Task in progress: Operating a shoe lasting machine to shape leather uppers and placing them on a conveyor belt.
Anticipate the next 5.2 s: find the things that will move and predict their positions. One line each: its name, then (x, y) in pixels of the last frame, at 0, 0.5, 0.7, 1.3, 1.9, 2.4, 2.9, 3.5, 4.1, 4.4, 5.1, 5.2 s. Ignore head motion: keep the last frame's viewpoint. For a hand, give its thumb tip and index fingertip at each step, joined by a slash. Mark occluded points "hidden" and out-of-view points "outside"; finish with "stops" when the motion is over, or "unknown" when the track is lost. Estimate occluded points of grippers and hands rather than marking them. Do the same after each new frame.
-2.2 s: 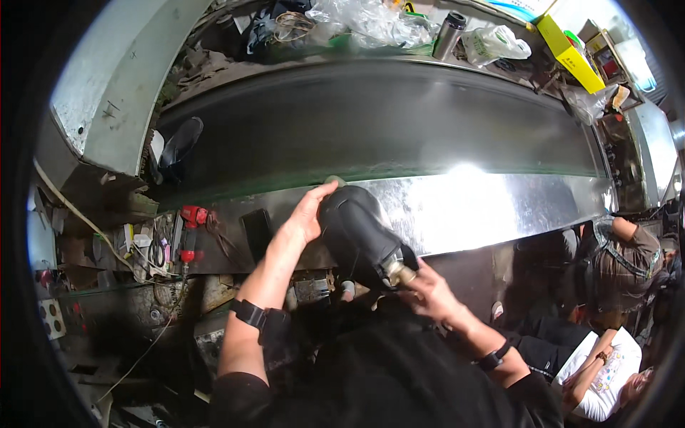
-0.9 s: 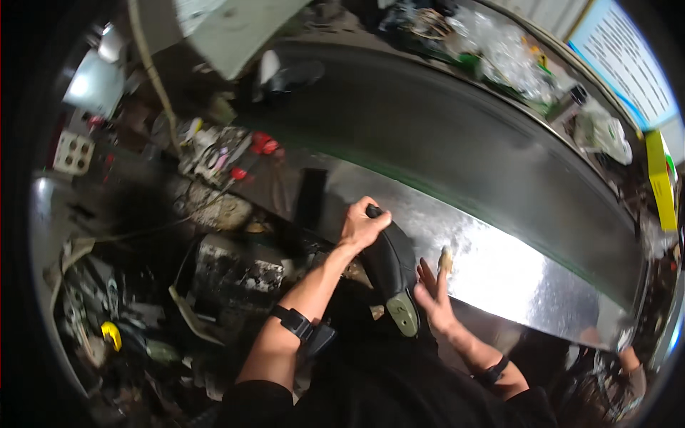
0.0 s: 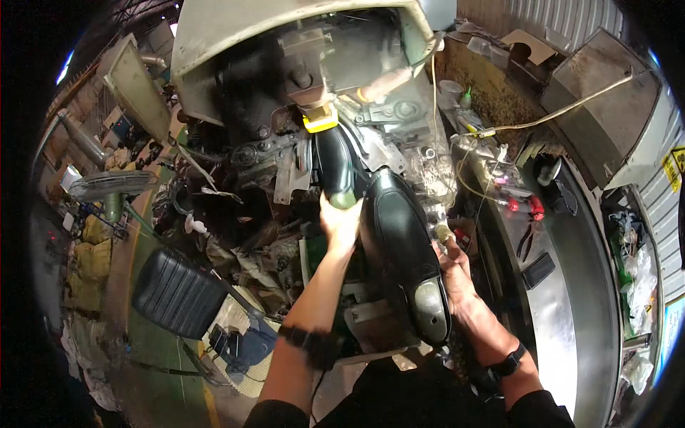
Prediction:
black leather shoe on green last: (405, 251) (341, 203) (339, 194) (342, 194) (344, 195) stops
black leather shoe on green last: (336, 166) hidden hidden hidden hidden hidden (343, 304) (341, 283) (538, 317) (583, 385) (584, 426) (584, 426)
black leather shoe upper: (561, 198) (561, 198) (561, 198) (561, 198) (561, 198) (561, 198) (561, 198) (561, 198) (561, 198) (561, 198) (582, 310) (585, 340)
left hand: (360, 202)/(327, 190) (316, 211)/(326, 212) (318, 204)/(324, 205) (323, 207)/(334, 208) (324, 205)/(336, 206) (342, 263)/(339, 258) (351, 307)/(350, 292) (271, 220)/(286, 216) (524, 270)/(520, 279) (522, 319)/(517, 311) (595, 293)/(592, 290) (583, 254)/(583, 240)
right hand: (432, 244)/(432, 230) (372, 200)/(374, 196) (371, 191)/(377, 190) (370, 194)/(386, 187) (374, 189)/(384, 191) (435, 232)/(459, 214) (454, 211)/(464, 201) (375, 340)/(391, 282) (544, 345)/(564, 323) (591, 397)/(588, 393) (571, 376)/(561, 381) (569, 381)/(558, 380)

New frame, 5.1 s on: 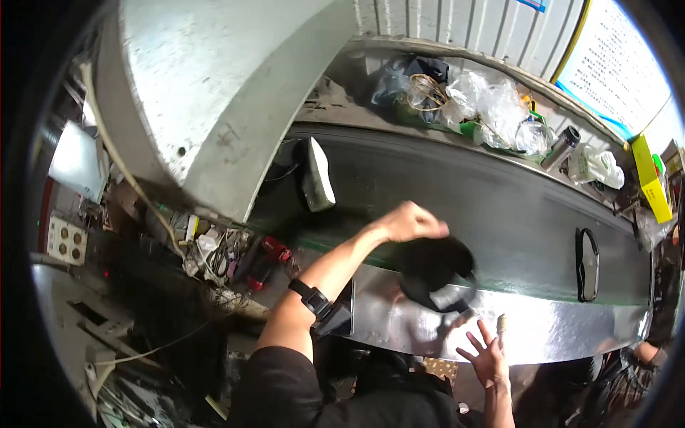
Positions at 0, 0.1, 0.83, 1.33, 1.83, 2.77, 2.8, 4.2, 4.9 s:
black leather shoe upper: (437, 273) (474, 310) (500, 302) (433, 303) (448, 334) (320, 400) (307, 404) outside outside
green shoe last with white sole: (318, 174) (318, 174) (459, 314) (462, 341) (474, 369) outside outside outside outside
left hand: (434, 229)/(430, 220) (376, 196)/(360, 181) (456, 362)/(469, 362) (420, 267)/(417, 268) (446, 304)/(424, 299) (247, 395)/(250, 389) (233, 403)/(236, 396) outside outside
right hand: (501, 339)/(503, 322) (506, 342)/(498, 329) (533, 341)/(520, 329) (447, 365)/(461, 352) (458, 382)/(476, 362) (339, 399)/(331, 380) (324, 405)/(317, 389) (207, 425)/(206, 410) (205, 423)/(211, 395)

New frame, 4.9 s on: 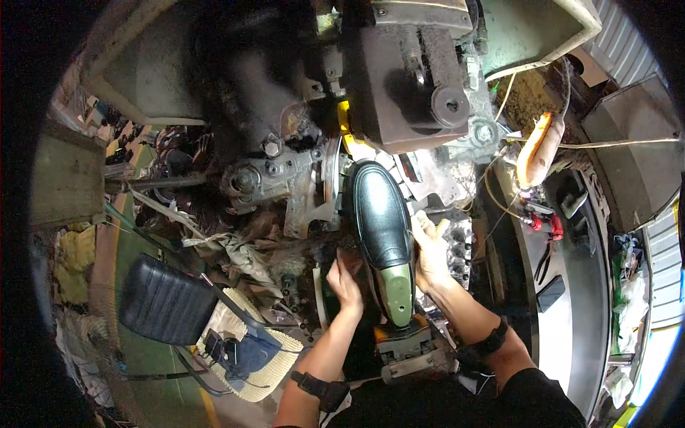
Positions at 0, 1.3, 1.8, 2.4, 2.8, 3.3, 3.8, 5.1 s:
black leather shoe on green last: hidden hidden (297, 369) (526, 358) (566, 374) outside stops
black leather shoe upper: (382, 225) (403, 245) stops
green shoe last with white sole: (395, 289) (407, 282) stops
black leather shoe upper: (587, 222) (587, 222) (587, 222) (587, 222) (587, 222) (587, 222) (557, 385) (531, 354)
green shoe last with white sole: (575, 203) (575, 203) (575, 203) (575, 203) (575, 203) (575, 203) (588, 240) (542, 383)
left hand: (337, 250)/(349, 253) (392, 314)/(388, 299) (244, 351)/(246, 336) (488, 283)/(496, 279) (533, 338)/(527, 330) (574, 292)/(582, 282) (579, 243)/(580, 221) (564, 337)/(558, 335)
right hand: (415, 220)/(428, 213) (492, 242)/(486, 234) (444, 361)/(453, 328) (512, 392)/(549, 357) (572, 391)/(571, 385) (556, 423)/(562, 426) (561, 398)/(554, 392) (528, 388)/(547, 392)

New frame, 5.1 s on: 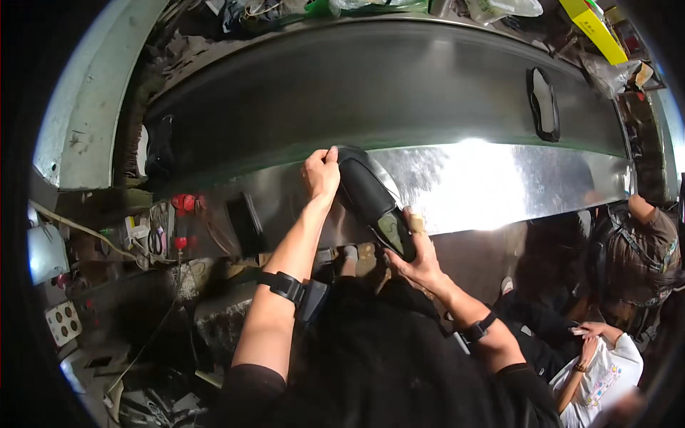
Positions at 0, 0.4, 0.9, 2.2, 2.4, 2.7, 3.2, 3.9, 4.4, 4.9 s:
black leather shoe upper: outside outside outside hidden hidden hidden hidden outside outside (238, 409)
green shoe last with white sole: outside outside outside hidden hidden hidden hidden outside outside (260, 403)
black leather shoe upper: (366, 193) (377, 215) (308, 277) (211, 395) (213, 396) (213, 396) (210, 396) outside stops
green shoe last with white sole: (393, 231) (410, 252) (354, 326) (242, 405) (247, 404) (248, 403) (248, 397) outside stops
left hand: (340, 152)/(336, 159) (361, 177)/(348, 182) (231, 288)/(231, 289) (223, 425)/(216, 416) (225, 422)/(221, 413) (225, 417)/(223, 411) (241, 408)/(242, 399) outside outside (197, 369)/(202, 351)
right hand: (391, 256)/(415, 220) (413, 270)/(425, 229) (303, 287)/(294, 257) (205, 398)/(198, 379) (207, 395)/(199, 378) (203, 395)/(197, 368) (203, 392)/(200, 374) outside/(224, 423) outside (286, 406)/(251, 374)

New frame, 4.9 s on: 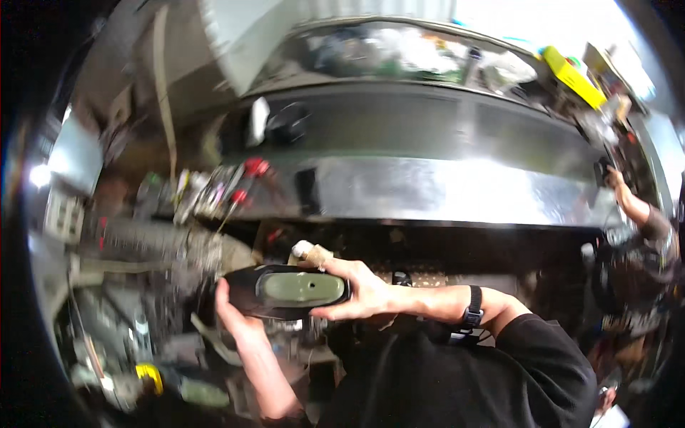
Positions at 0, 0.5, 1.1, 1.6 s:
black leather shoe upper: (268, 292) (495, 151) (521, 130) (521, 130)
green shoe last with white sole: (300, 288) (494, 155) (521, 130) (521, 130)
black leather shoe upper: (288, 123) (288, 123) (379, 169) (443, 199)
green shoe last with white sole: (258, 121) (258, 121) (258, 121) (301, 120)
left hand: (219, 279)/(232, 270) (337, 220)/(326, 214) (366, 127)/(369, 127) (295, 142)/(289, 124)
right hand: (319, 314)/(304, 257) (522, 147)/(519, 149) (442, 186)/(452, 188) (476, 215)/(469, 214)

